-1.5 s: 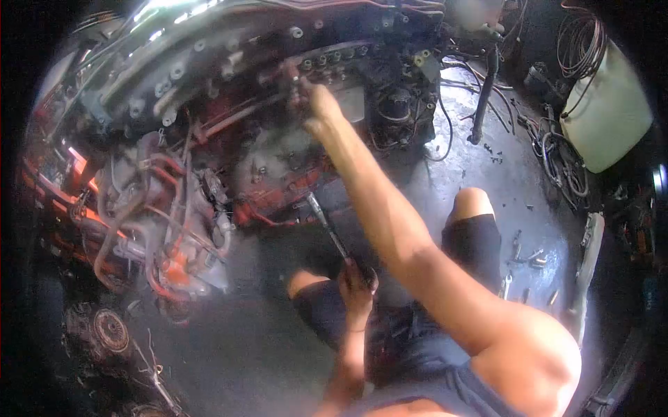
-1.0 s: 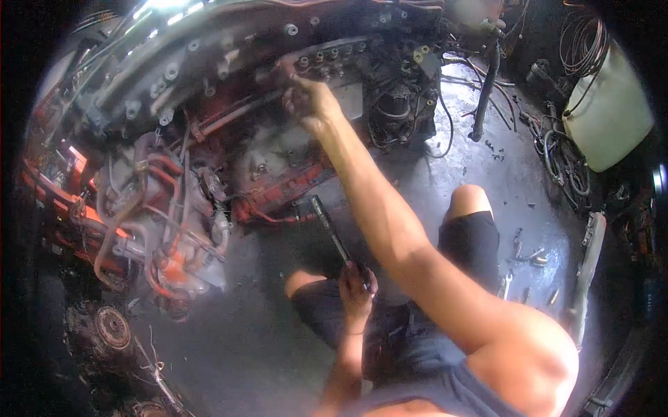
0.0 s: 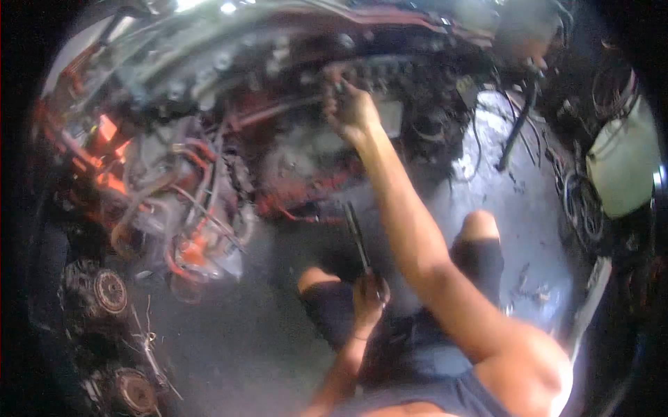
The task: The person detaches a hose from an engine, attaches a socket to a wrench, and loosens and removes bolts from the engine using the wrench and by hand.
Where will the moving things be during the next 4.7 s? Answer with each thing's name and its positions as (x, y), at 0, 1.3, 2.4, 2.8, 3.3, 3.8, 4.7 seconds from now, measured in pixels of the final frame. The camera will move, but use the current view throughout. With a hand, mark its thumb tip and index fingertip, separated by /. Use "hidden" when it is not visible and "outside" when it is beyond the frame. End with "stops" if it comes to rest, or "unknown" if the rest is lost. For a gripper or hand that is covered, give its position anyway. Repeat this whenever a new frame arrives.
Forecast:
long chrome socket wrench with extension: (366, 265) (366, 262) (364, 267) (363, 268) (347, 234) (311, 179) (360, 179)
small silver bolt: hidden (338, 85) (338, 88) (338, 87) (502, 244) hidden hidden
left hand: (368, 273)/(383, 291) (369, 270)/(381, 284) (367, 276)/(379, 290) (367, 277)/(378, 292) (347, 238)/(364, 239) (312, 188)/(305, 167) (360, 166)/(347, 156)
right hand: (347, 81)/(332, 77) (348, 87)/(339, 87) (349, 88)/(340, 95) (344, 85)/(335, 86) (504, 247)/(505, 251) (412, 203)/(411, 178) (426, 205)/(426, 198)

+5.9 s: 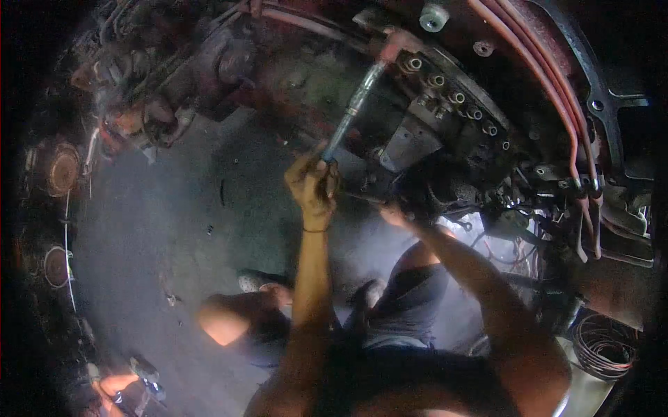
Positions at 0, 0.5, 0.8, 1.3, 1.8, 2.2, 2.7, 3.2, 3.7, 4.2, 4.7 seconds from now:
long chrome socket wrench with extension: (328, 154) (328, 150) (338, 147) (339, 143) (333, 141) (337, 144) (332, 147) (327, 150) (302, 159) (268, 171) (341, 152)
left hand: (320, 164)/(322, 142) (317, 158)/(319, 137) (327, 155)/(324, 138) (322, 144)/(327, 150) (318, 141)/(325, 164) (318, 138)/(324, 166) (317, 138)/(325, 159) (315, 140)/(324, 156) (316, 137)/(328, 159) (328, 134)/(325, 175) (350, 183)/(336, 166)
right hand: (390, 195)/(382, 188) (385, 185)/(378, 182) (385, 195)/(380, 194) (396, 222)/(405, 209) (386, 215)/(399, 203) (389, 219)/(408, 203) (402, 227)/(411, 215) (426, 264)/(433, 267) (329, 355)/(310, 378) (150, 239)/(146, 239) (216, 178)/(221, 165)

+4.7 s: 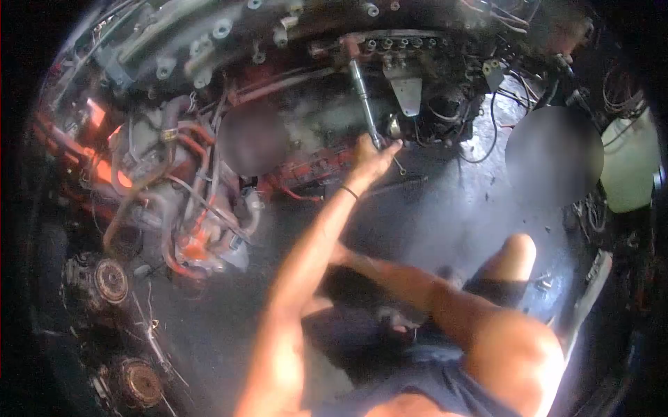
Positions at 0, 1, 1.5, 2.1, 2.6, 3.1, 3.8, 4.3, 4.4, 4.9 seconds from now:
long chrome socket wrench with extension: (376, 140) (372, 149) (372, 141) (373, 128) (364, 150) (379, 138) (362, 140) (368, 149) (372, 148) (376, 140)
left hand: (401, 144)/(383, 146) (356, 132)/(380, 145) (400, 150)/(382, 155) (390, 124)/(390, 141) (390, 142)/(383, 156) (408, 137)/(398, 147) (377, 119)/(385, 144) (392, 146)/(382, 159) (395, 156)/(382, 161) (402, 124)/(398, 136)
right hand: (303, 249)/(297, 238) (463, 273)/(454, 292) (295, 278)/(298, 270) (469, 204)/(476, 204) (352, 324)/(346, 327) (361, 218)/(363, 214) (525, 231)/(537, 231) (293, 308)/(282, 320) (283, 293)/(276, 304) (426, 201)/(430, 198)

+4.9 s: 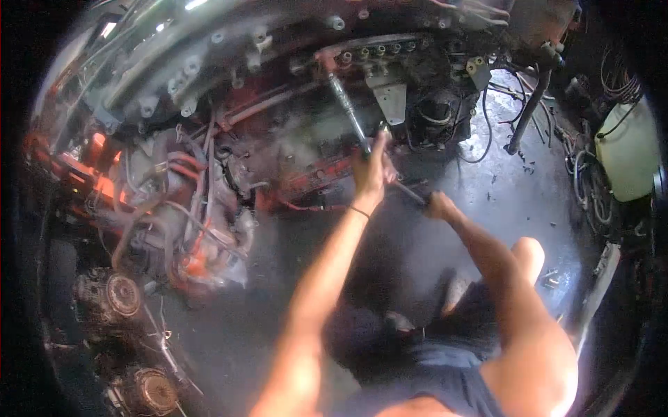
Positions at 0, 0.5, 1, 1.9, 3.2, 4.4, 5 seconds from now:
long chrome socket wrench with extension: (366, 150) (347, 174) (332, 174) (367, 160) (366, 173) (378, 177) (367, 167)
left hand: (385, 135)/(383, 147) (340, 140)/(363, 148) (373, 162)/(366, 170) (341, 134)/(371, 148) (345, 132)/(373, 157) (354, 139)/(381, 166) (363, 164)/(378, 174)
right hand: (423, 206)/(428, 202) (480, 270)/(494, 280) (299, 335)/(289, 383) (457, 214)/(464, 216) (406, 318)/(398, 318) (402, 284)/(407, 293) (418, 276)/(414, 294)

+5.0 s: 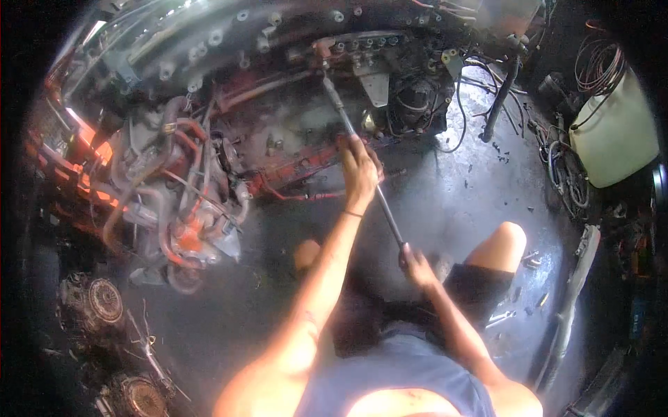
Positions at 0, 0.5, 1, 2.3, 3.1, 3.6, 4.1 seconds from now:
left hand: (353, 135)/(366, 145) (357, 128)/(356, 138) (354, 129)/(350, 138) (339, 119)/(360, 131) (360, 116)/(365, 136) stops
right hand: (406, 244)/(403, 265) (394, 231)/(394, 251) (391, 227)/(386, 247) (381, 236)/(386, 246) (376, 240)/(379, 246) (383, 239)/(386, 240) (383, 238)/(387, 243)

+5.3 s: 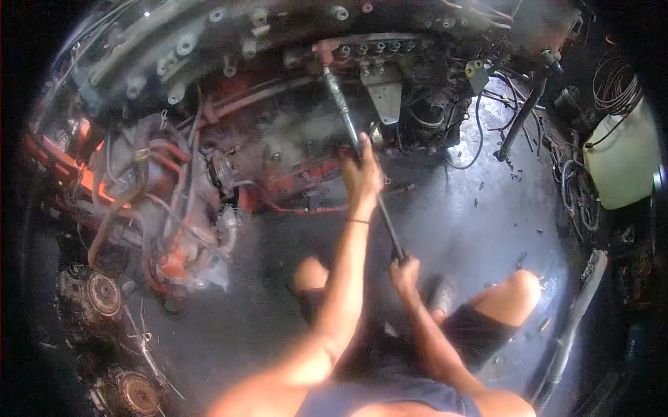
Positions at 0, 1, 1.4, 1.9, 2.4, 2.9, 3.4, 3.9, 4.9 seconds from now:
long chrome socket wrench with extension: (359, 154) (370, 170) (361, 165) (334, 246) (336, 290) (332, 296) (333, 297) (331, 293) (265, 283)
left hand: (364, 137)/(374, 165) (343, 138)/(374, 156) (343, 142)/(367, 158) (349, 234)/(355, 256) (357, 283)/(356, 309) (354, 293)/(351, 315) (357, 296)/(351, 315) (338, 291)/(352, 309) (216, 254)/(249, 234)
right hand: (392, 258)/(394, 262) (398, 265)/(402, 266) (388, 268)/(394, 280) (370, 162)/(373, 163) (334, 73)/(322, 80) (334, 75)/(321, 77) (333, 76)/(321, 75) (485, 179)/(478, 175) (406, 303)/(405, 286)

